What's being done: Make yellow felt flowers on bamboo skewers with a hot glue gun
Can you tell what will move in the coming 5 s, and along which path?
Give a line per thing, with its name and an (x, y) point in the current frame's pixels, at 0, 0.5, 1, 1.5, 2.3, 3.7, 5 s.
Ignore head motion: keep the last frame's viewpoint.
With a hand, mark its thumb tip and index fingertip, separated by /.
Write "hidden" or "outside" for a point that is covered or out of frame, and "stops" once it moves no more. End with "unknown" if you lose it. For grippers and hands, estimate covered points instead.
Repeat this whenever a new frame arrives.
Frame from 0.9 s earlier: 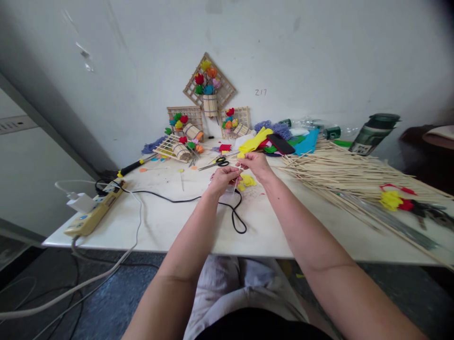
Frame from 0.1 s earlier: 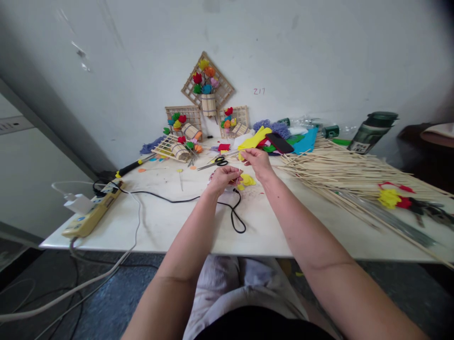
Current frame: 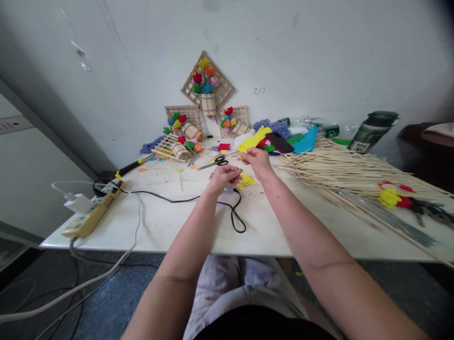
small yellow felt bud on a skewer: (238, 170) (232, 170) hidden hidden (179, 174) stops
yellow felt petal: hidden hidden hidden hidden (236, 179) (233, 164) (233, 162)
left hand: (244, 171)/(240, 173) (236, 170)/(234, 172) (211, 164)/(211, 165) (188, 176)/(187, 175) (196, 165)/(195, 160) (229, 164)/(230, 166) (236, 164)/(236, 168)
right hand: (240, 152)/(241, 154) (248, 146)/(247, 148) (257, 144)/(254, 152) (241, 171)/(238, 169) (241, 176)/(234, 175) (235, 164)/(233, 164) (262, 165)/(262, 165)

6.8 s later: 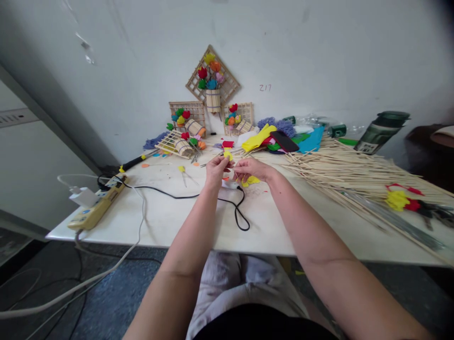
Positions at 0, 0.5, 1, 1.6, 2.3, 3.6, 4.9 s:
yellow felt petal: (227, 154) (241, 162) (245, 165) (245, 166) (232, 157) (221, 154) (226, 153)
short bamboo skewer: (231, 169) (241, 157) (243, 158) (243, 160) (237, 164) (229, 169) (234, 158)
left hand: (230, 156)/(230, 161) (244, 165)/(241, 169) (247, 168)/(244, 171) (247, 169)/(244, 173) (234, 158)/(232, 163) (223, 156)/(222, 157) (230, 159)/(229, 154)
right hand: (233, 170)/(236, 173) (245, 151)/(243, 153) (244, 154)/(243, 156) (241, 154)/(245, 156) (240, 159)/(242, 163) (235, 175)/(235, 175) (238, 155)/(238, 163)

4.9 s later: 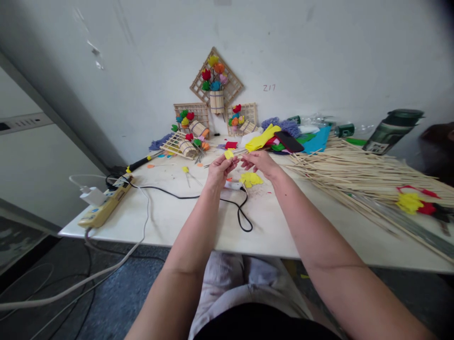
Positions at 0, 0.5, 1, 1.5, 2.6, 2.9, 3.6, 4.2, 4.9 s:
white hot glue gun: (232, 184) (232, 184) (232, 184) (232, 184) (232, 184) (225, 181) (244, 147) (242, 147) (240, 148)
yellow felt petal: (229, 154) (241, 162) (243, 160) (243, 157) (202, 149) (202, 148) (219, 153) (221, 155) (222, 156)
short bamboo skewer: (237, 159) (245, 179) (240, 169) (241, 167) (213, 161) (213, 162) (209, 165) stops
left hand: (233, 160)/(232, 154) (245, 167)/(239, 152) (248, 164)/(245, 168) (246, 164)/(244, 166) (208, 152)/(205, 152) (206, 153)/(204, 153) (223, 159)/(222, 159) stops
right hand: (241, 156)/(241, 163) (241, 159)/(244, 163) (244, 154)/(247, 159) (244, 150)/(248, 158) (230, 184)/(230, 176) (230, 188)/(228, 179) (240, 161)/(240, 160) (239, 157)/(243, 162) (237, 160)/(246, 166)

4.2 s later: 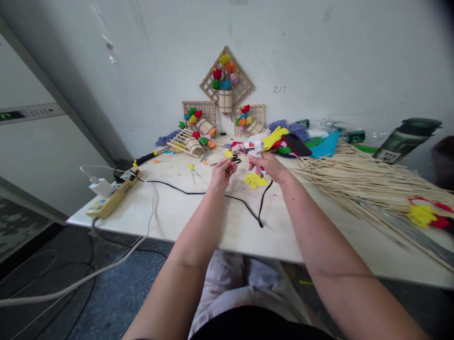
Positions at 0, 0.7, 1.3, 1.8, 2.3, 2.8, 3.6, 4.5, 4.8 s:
white hot glue gun: (254, 147) (252, 148) (253, 148) (251, 149) (253, 148) (251, 149) (255, 147) (234, 174) (233, 180)
yellow felt petal: (228, 154) (229, 155) (230, 155) (227, 153) (230, 154) (226, 153) (221, 151) (215, 144) (226, 147)
short bamboo skewer: (217, 164) (217, 165) (218, 165) (218, 164) (219, 165) (218, 164) (223, 164) (223, 158) (231, 160)
left hand: (232, 161)/(230, 160) (232, 160)/(231, 160) (233, 161)/(232, 160) (231, 160)/(229, 159) (232, 160)/(231, 160) (230, 160)/(229, 159) (224, 157)/(224, 157) (219, 151)/(216, 152) (229, 154)/(228, 154)
right hand: (247, 157)/(250, 163) (245, 160)/(254, 167) (245, 159)/(253, 165) (244, 162)/(254, 168) (244, 160)/(252, 164) (243, 163)/(252, 167) (248, 157)/(252, 162) (232, 177)/(238, 174) (229, 181)/(235, 179)

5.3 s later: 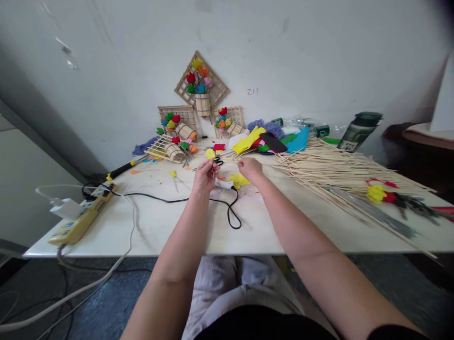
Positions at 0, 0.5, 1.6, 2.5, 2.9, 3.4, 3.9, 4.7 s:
yellow felt petal: (211, 154) (224, 159) (224, 158) (221, 156) (213, 152) (212, 152) (220, 155) (231, 161)
short bamboo skewer: (215, 166) hidden hidden hidden (222, 158) (220, 162) (228, 158) (232, 169)
left hand: (214, 159)/(212, 161) (227, 165)/(225, 166) (226, 164)/(224, 165) (225, 162)/(222, 163) (218, 159)/(216, 160) (216, 158)/(213, 160) (223, 163)/(221, 163) (232, 169)/(230, 169)
right hand: (239, 163)/(239, 166) (256, 165)/(257, 165) (260, 163)/(258, 165) (257, 154)/(256, 158) (225, 157)/(227, 160) (219, 166)/(223, 168) (232, 158)/(231, 159) (232, 154)/(234, 154)

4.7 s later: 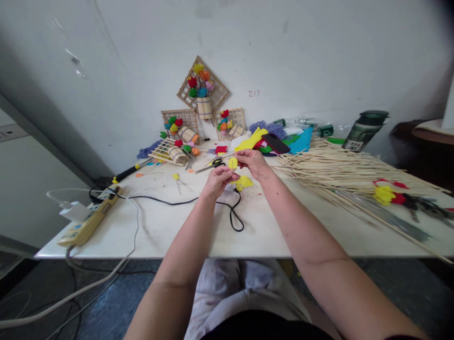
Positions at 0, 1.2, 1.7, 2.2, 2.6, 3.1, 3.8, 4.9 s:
yellow felt petal: (233, 163) (215, 156) (212, 156) (206, 155) stops
short bamboo skewer: (233, 171) (221, 170) (220, 172) (218, 172) stops
left hand: (233, 172)/(232, 171) (218, 163)/(215, 163) (216, 162)/(214, 163) stops
right hand: (233, 156)/(235, 156) (223, 172)/(228, 174) (223, 178)/(224, 179) (227, 175)/(227, 176) (227, 179)/(225, 180) unknown

